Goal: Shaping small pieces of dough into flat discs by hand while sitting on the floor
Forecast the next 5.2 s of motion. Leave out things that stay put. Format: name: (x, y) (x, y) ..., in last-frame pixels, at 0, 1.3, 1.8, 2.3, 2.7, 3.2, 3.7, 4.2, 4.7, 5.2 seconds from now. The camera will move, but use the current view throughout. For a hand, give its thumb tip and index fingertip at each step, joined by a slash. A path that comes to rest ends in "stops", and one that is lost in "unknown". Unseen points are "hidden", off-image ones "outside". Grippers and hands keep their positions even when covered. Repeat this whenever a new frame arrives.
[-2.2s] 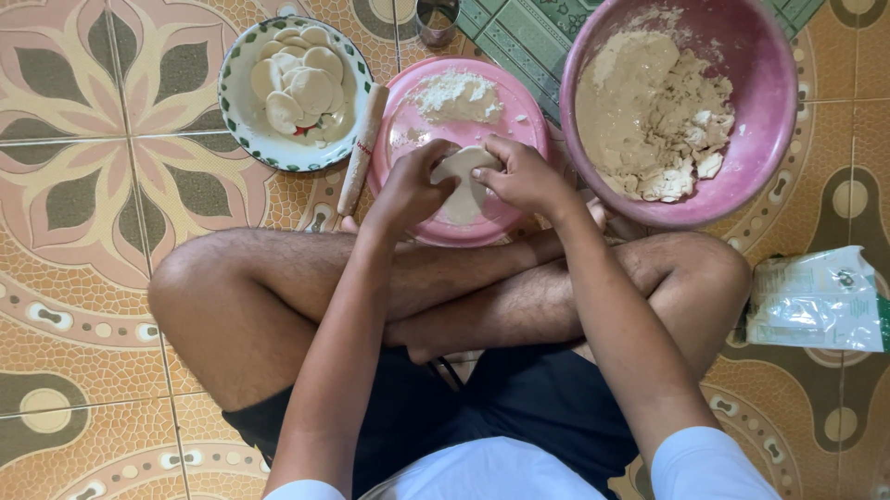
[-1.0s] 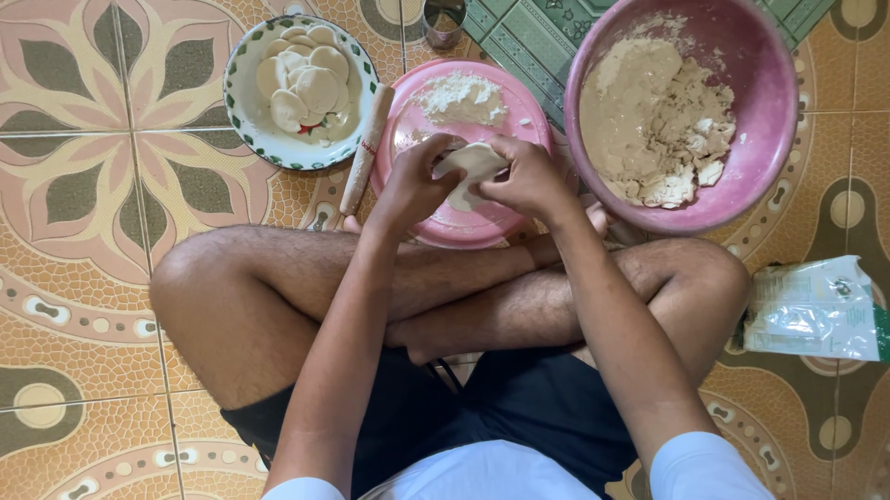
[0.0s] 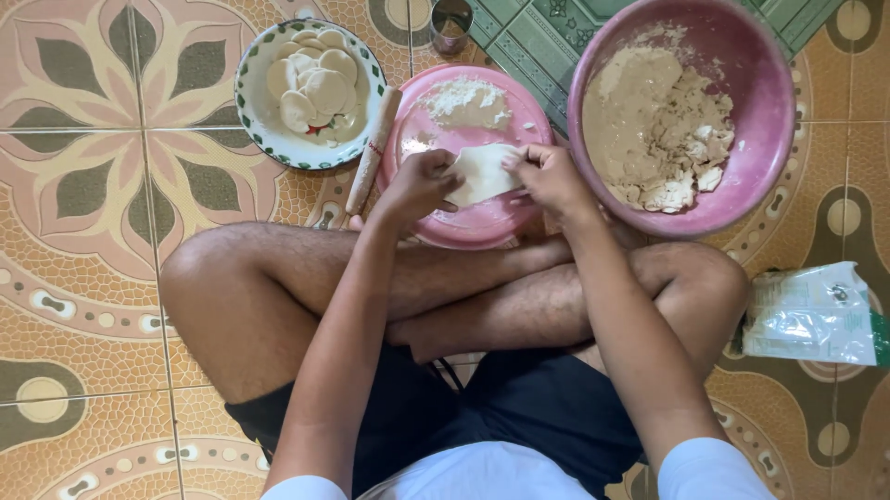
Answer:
round metal cutter: (451, 24) (441, 14) (469, 48) (467, 150) (467, 159) (464, 162) (466, 161) (484, 146) (497, 48) (462, 6)
soft white dough piece: (481, 172) (462, 167) stops
left hand: (457, 179)/(460, 168) (463, 119)/(461, 124) (410, 85)/(419, 107) (450, 138)/(445, 136) (450, 148)/(446, 143) (450, 155)/(453, 152) (454, 157)/(456, 148) (436, 138)/(430, 132) (434, 117)/(433, 120) (446, 100)/(445, 102)
right hand: (507, 161)/(507, 163) (424, 41)/(458, 6) (454, 89)/(479, 18) (452, 176)/(466, 121) (450, 183)/(470, 125) (454, 184)/(467, 137) (456, 180)/(473, 135) (469, 171)/(492, 121) (478, 70)/(518, 22) (455, 33)/outside

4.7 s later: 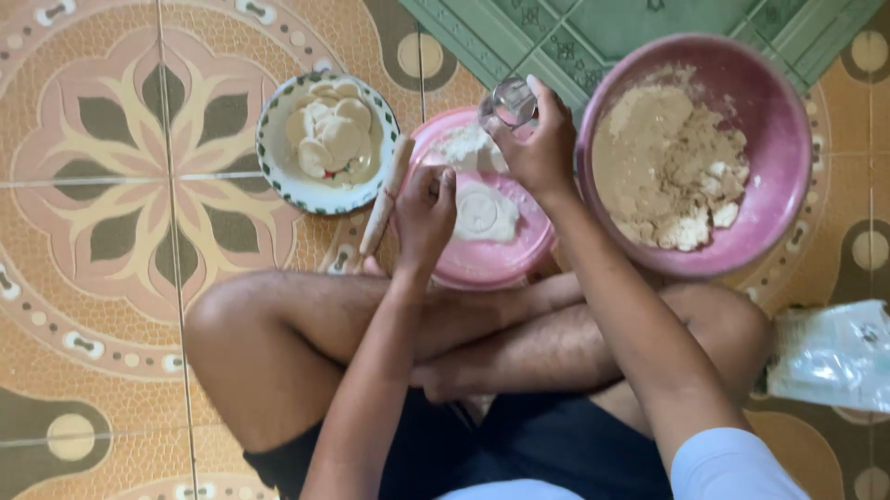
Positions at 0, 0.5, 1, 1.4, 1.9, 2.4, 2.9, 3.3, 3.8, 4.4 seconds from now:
round metal cutter: (510, 107) (476, 73) stops
soft white dough piece: (487, 215) (487, 215) (487, 215) (486, 212) (486, 219) (493, 222) (502, 202) (499, 223) (497, 207) (511, 209)
left hand: (449, 176)/(449, 178) (462, 158)/(461, 160) (454, 166)/(454, 176) (457, 210)/(444, 198) (458, 223)/(448, 213) (477, 227)/(479, 219) (478, 212)/(485, 208) (495, 234)/(493, 220) (478, 205)/(488, 209) (491, 230)/(485, 203)
right hand: (493, 126)/(530, 81) (468, 90)/(495, 34) (487, 183)/(489, 167) (508, 219)/(513, 179) (507, 216)/(508, 211) (497, 218)/(491, 215) (510, 200)/(510, 204) (502, 227)/(501, 212) (485, 218)/(495, 190) (508, 205)/(502, 200)

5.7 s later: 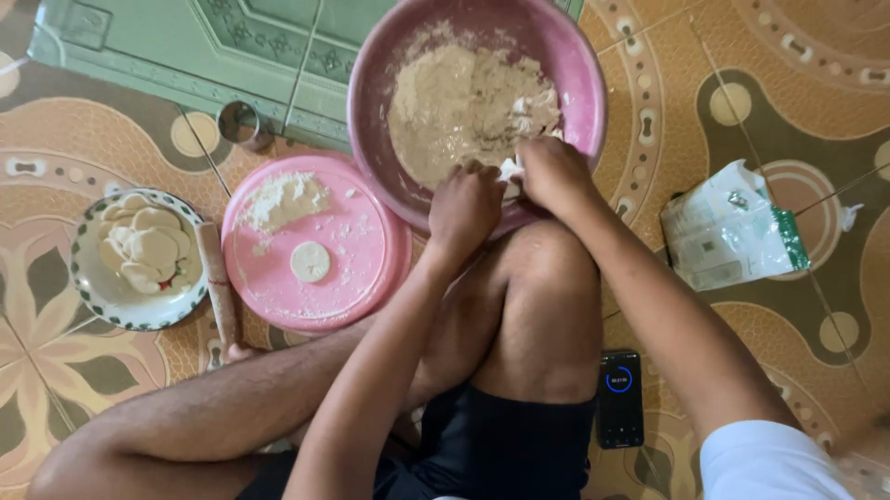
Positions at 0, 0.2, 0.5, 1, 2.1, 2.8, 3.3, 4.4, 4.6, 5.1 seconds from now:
small round dough disc: (310, 261) (310, 261) (310, 261) (310, 261) (304, 260) (297, 256) (150, 275) (156, 252) stops
left hand: (503, 188)/(497, 180) (496, 177)/(489, 163) (379, 190)/(378, 182) (242, 268)/(235, 258) (260, 270)/(260, 265) (275, 268)/(270, 260) (108, 301)/(100, 286) (186, 268)/(178, 249) (286, 229)/(277, 212) (462, 144)/(460, 128)
right hand: (523, 170)/(523, 166) (528, 168)/(524, 167) (436, 204)/(453, 203) (290, 268)/(302, 264) (297, 270)/(305, 265) (280, 258)/(283, 251) (109, 286)/(120, 278) (237, 274)/(239, 268) (300, 245)/(299, 235) (525, 136)/(524, 127)

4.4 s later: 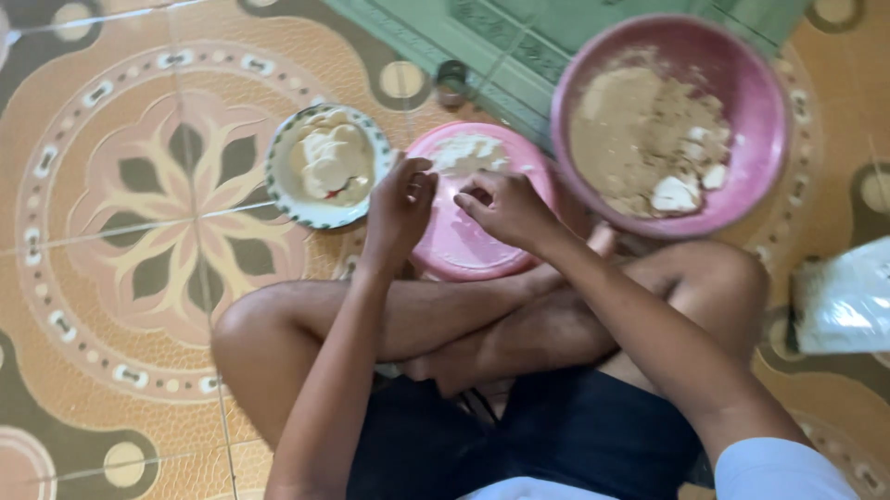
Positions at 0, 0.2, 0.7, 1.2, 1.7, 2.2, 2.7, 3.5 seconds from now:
soft white dough piece: (674, 193) (674, 193) (674, 193) (670, 211) (725, 174) (706, 198) stops
left hand: (433, 181)/(431, 164) (525, 174)/(523, 158) (675, 156)/(673, 143) (678, 169)/(673, 158) (698, 164)/(695, 164) (688, 164)/(684, 162) (688, 163)/(683, 167) (688, 169)/(681, 171)
right hand: (464, 200)/(463, 197) (544, 187)/(540, 180) (721, 169)/(722, 161) (688, 215)/(679, 203) (716, 175)/(728, 159) (717, 174)/(707, 164) (709, 212)/(718, 208) (713, 213)/(710, 216)

